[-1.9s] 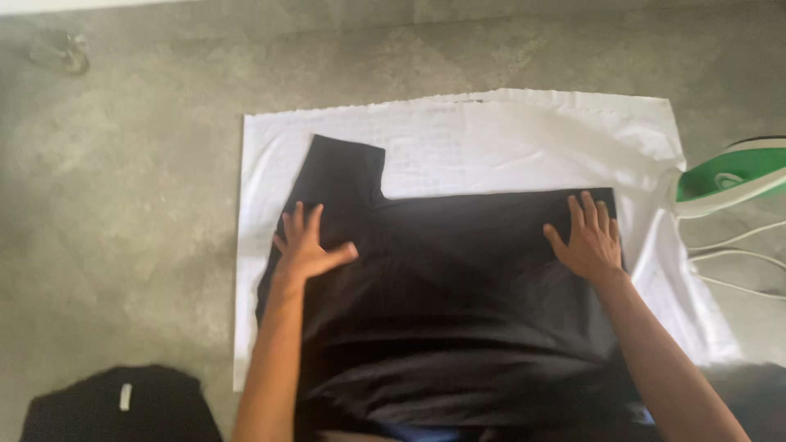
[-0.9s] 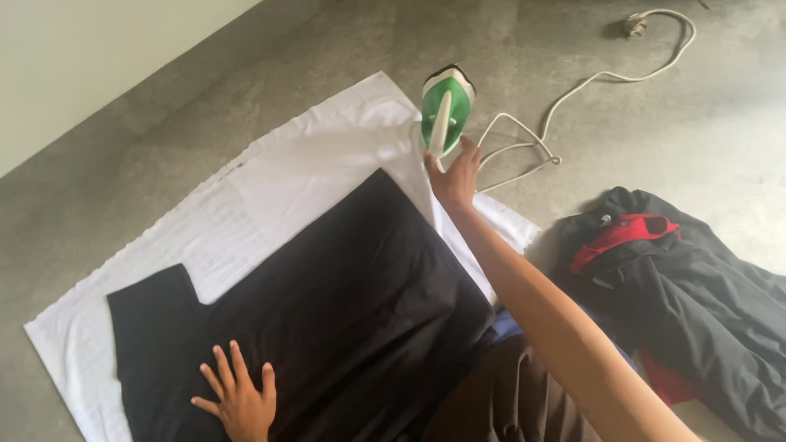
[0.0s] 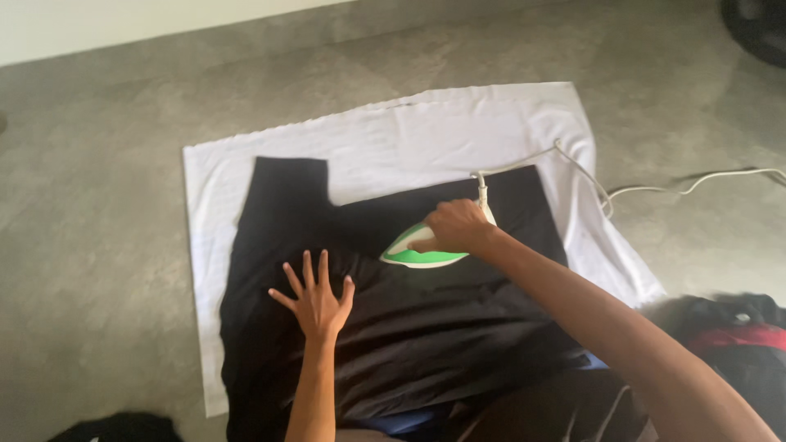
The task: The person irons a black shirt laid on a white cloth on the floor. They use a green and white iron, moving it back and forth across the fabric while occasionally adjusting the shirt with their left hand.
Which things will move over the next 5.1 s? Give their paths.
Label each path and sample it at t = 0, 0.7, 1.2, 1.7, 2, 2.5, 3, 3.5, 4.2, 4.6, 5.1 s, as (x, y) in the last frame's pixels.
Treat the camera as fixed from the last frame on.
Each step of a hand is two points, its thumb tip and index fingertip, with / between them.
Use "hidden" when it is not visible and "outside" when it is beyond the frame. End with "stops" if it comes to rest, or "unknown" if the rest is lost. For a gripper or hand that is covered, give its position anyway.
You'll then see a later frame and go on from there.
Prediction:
green and white iron: (440, 241) (442, 213) (495, 211) (534, 221) (465, 254) (465, 229) (494, 252) (529, 249) (405, 250) (377, 248) (371, 255)
left hand: (346, 282)/(324, 255) (336, 276)/(310, 246) (341, 278)/(311, 247) (346, 281)/(311, 248) (347, 282)/(309, 251) (345, 281)/(310, 248) (346, 280)/(307, 248) (347, 281)/(308, 248) (311, 288)/(291, 257) (313, 298)/(286, 255) (314, 303)/(269, 259)
right hand: (407, 252)/(437, 234) (409, 212)/(445, 204) (468, 214)/(500, 205) (507, 217)/(539, 214) (434, 264)/(464, 252) (433, 231)/(468, 228) (465, 257)/(502, 255) (504, 249)/(539, 247) (372, 245)/(413, 239) (338, 243)/(381, 238) (341, 262)/(377, 244)

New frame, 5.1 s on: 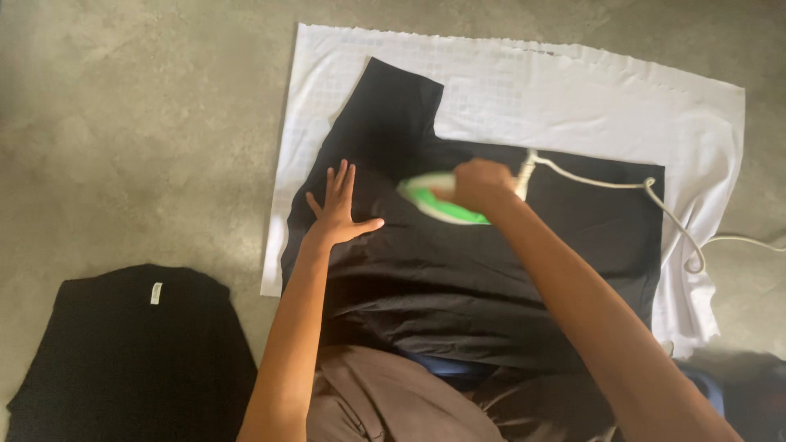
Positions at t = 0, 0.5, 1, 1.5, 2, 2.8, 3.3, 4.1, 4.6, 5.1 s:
green and white iron: (459, 198) (489, 200) (397, 206) (370, 203) (413, 213) (515, 237) (539, 244) (473, 218) (643, 189) (554, 221)
left hand: (386, 225)/(353, 167) (323, 230)/(315, 197) (309, 225)/(298, 197) (295, 225)/(292, 203) (297, 223)/(297, 204) (336, 235)/(336, 202) stops
right hand: (430, 194)/(467, 189) (455, 194)/(491, 192) (359, 209)/(398, 197) (324, 203)/(367, 194) (379, 228)/(415, 211) (477, 238)/(511, 238) (501, 247)/(533, 245) (433, 219)/(462, 219) (620, 167)/(651, 177) (516, 205)/(549, 230)

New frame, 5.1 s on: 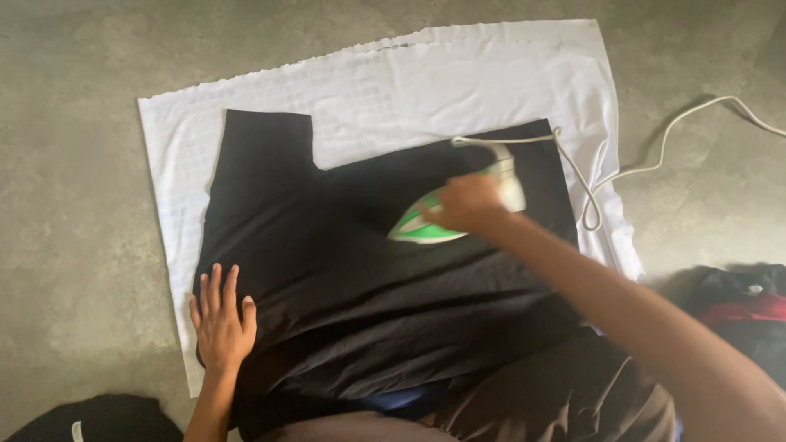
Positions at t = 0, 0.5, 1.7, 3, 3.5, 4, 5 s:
green and white iron: (458, 210) (433, 220) (278, 236) (281, 152) (292, 152) (292, 133) (291, 143)
left hand: (248, 300)/(234, 267) (249, 299)/(234, 267) (247, 297)/(219, 272) stops
right hand: (416, 208)/(459, 219) (407, 238)/(417, 206) (247, 237)/(256, 218) (240, 155)/(276, 134) (262, 170)/(286, 143) (245, 134)/(284, 112) (256, 155)/(285, 127)

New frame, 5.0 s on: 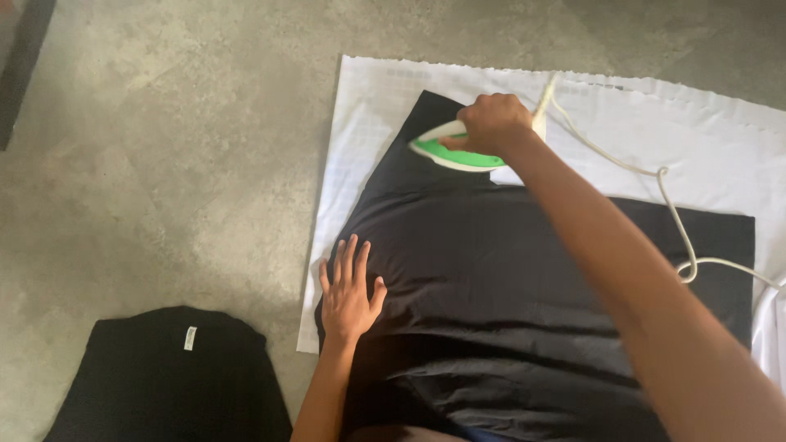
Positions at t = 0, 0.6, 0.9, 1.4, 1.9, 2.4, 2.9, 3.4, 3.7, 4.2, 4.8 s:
green and white iron: (474, 145) (462, 146) (464, 128) (563, 238) (606, 310) (685, 316) (506, 319) (658, 303) (475, 287) (525, 263) (416, 249)
left hand: (378, 281)/(368, 244) (380, 281)/(368, 244) (381, 277)/(368, 242) (385, 283)/(371, 244) (385, 281)/(368, 241) (383, 284)/(359, 247) (384, 279)/(363, 245) (395, 295)/(369, 248) (404, 318)/(362, 251) (387, 306)/(356, 258) (354, 309)/(325, 273)
right hand: (440, 146)/(471, 128) (427, 147)/(458, 131) (424, 111)/(464, 107) (528, 227)/(558, 215) (562, 298)/(582, 289) (646, 297)/(674, 308) (454, 324)/(478, 322) (620, 284)/(654, 293) (425, 281)/(458, 279) (486, 251)/(521, 245) (372, 244)/(407, 237)

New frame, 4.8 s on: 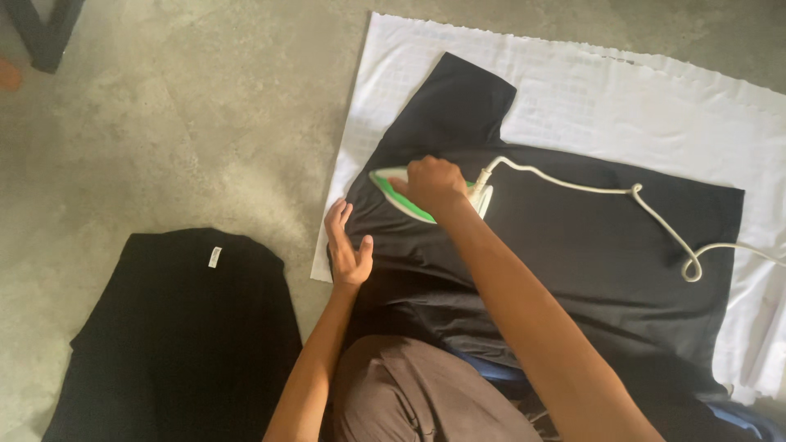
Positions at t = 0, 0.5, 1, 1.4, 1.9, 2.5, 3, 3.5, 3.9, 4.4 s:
green and white iron: (429, 195) (445, 202) (692, 265) (524, 259) (664, 277) (688, 299) (516, 243) (597, 233) (548, 218) (604, 247)
left hand: (369, 236)/(345, 205) (370, 241)/(353, 206) (386, 243)/(384, 208) (425, 215)/(413, 181) (429, 221)/(412, 182) (434, 228)/(418, 179) (430, 225)/(403, 175) (434, 235)/(403, 176) (440, 242)/(405, 179) (440, 241)/(406, 179)
right hand: (389, 186)/(420, 185) (405, 206)/(431, 196) (657, 258)/(688, 259) (477, 251)/(502, 257) (629, 265)/(651, 276) (652, 289)/(677, 302) (470, 234)/(487, 240) (560, 215)/(586, 227) (508, 200)/(529, 209) (562, 230)/(589, 246)

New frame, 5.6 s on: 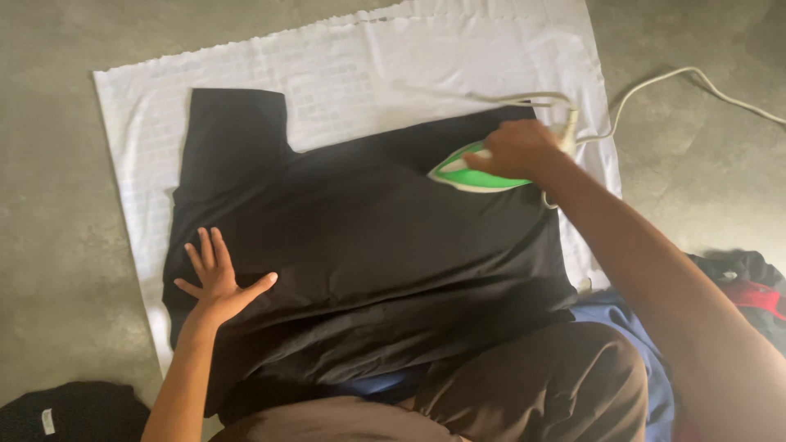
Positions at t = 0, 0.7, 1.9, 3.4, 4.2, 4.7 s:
green and white iron: (496, 165) (375, 203) (498, 173) (508, 186) (503, 218) (360, 273)
left hand: (278, 277)/(214, 231) (279, 276)/(215, 229) (276, 278)/(212, 229) (279, 282)/(204, 235) (260, 266)/(205, 233) (261, 266)/(202, 234)
right hand: (459, 159)/(498, 160) (323, 202)/(354, 204) (463, 159)/(500, 163) (472, 188)/(511, 182) (469, 220)/(507, 216) (314, 309)/(343, 293)

